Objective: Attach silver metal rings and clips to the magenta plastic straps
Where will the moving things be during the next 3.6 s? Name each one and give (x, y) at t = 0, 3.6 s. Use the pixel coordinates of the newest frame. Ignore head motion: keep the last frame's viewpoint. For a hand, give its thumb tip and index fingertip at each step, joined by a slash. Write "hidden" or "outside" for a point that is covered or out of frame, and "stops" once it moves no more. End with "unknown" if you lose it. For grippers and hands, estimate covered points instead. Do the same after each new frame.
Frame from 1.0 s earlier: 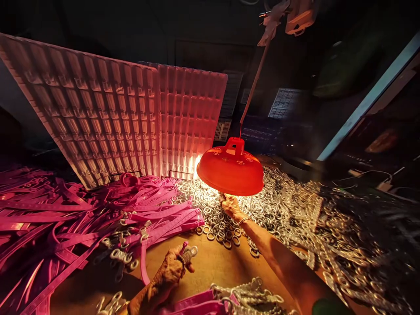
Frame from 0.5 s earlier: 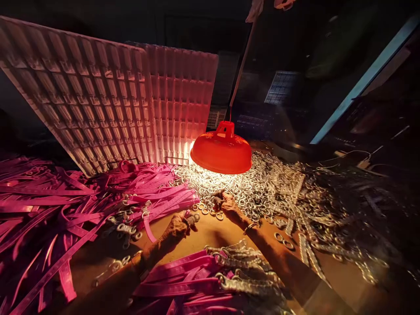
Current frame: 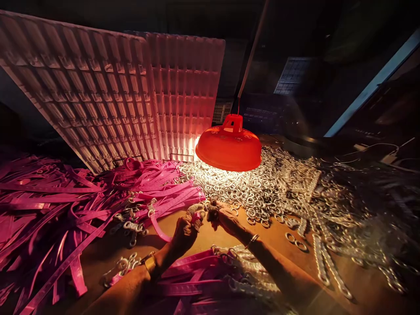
magenta plastic strap: (164, 236) outside
left hand: (203, 217)/(203, 222) (225, 300)/outside
right hand: (212, 210)/(210, 212) outside/(218, 292)

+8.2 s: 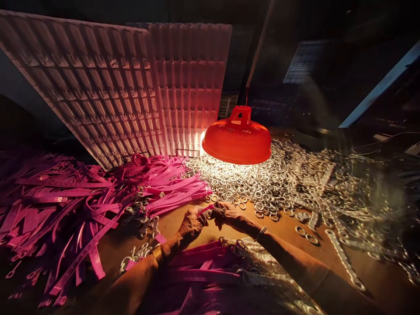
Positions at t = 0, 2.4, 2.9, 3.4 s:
magenta plastic strap: (202, 213) (187, 242) outside outside
silvery perforated clip strip: (210, 213) (199, 208) hidden hidden
left hand: (209, 212)/(210, 216) (207, 204)/(203, 214) (232, 282)/(224, 301) (229, 285)/(220, 305)
right hand: (213, 213)/(211, 214) (205, 204)/(207, 205) (232, 299)/(225, 286) (218, 294)/(223, 306)

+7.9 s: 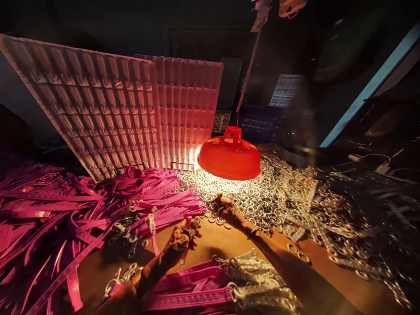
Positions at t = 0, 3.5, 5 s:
right hand: (216, 201)/(215, 208) outside (304, 233)/(299, 228)

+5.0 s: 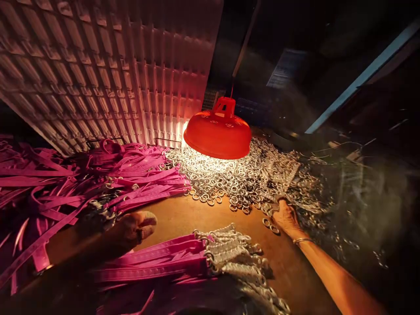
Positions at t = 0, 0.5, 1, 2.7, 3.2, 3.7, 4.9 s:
magenta plastic strap: hidden hidden (132, 221) (160, 248) (158, 238) (163, 235) (167, 239)
silvery perforated clip strip: hidden (275, 209) (213, 198) (181, 199) (179, 198) (170, 197) (182, 203)
silver metal ring: hidden hidden hidden hidden hidden (197, 176) (188, 195)
left hand: (163, 210)/(162, 210) (171, 195)/(174, 191) (177, 203)/(182, 197) (185, 198)/(182, 209) (182, 196)/(179, 204) (175, 197)/(177, 202) (187, 202)/(183, 209)
right hand: (277, 208)/(273, 204) (276, 215)/(279, 210) (227, 200)/(223, 198) (190, 191)/(183, 204) (184, 201)/(182, 199) (197, 173)/(198, 175) (186, 198)/(188, 199)

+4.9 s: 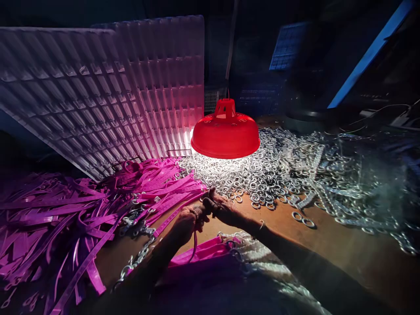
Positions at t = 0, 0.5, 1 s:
magenta plastic strap: (194, 245) outside outside
left hand: (207, 207)/(205, 215) (227, 274)/(225, 297) (226, 289)/(219, 314)
right hand: (204, 204)/(207, 204) (237, 304)/(232, 288) outside

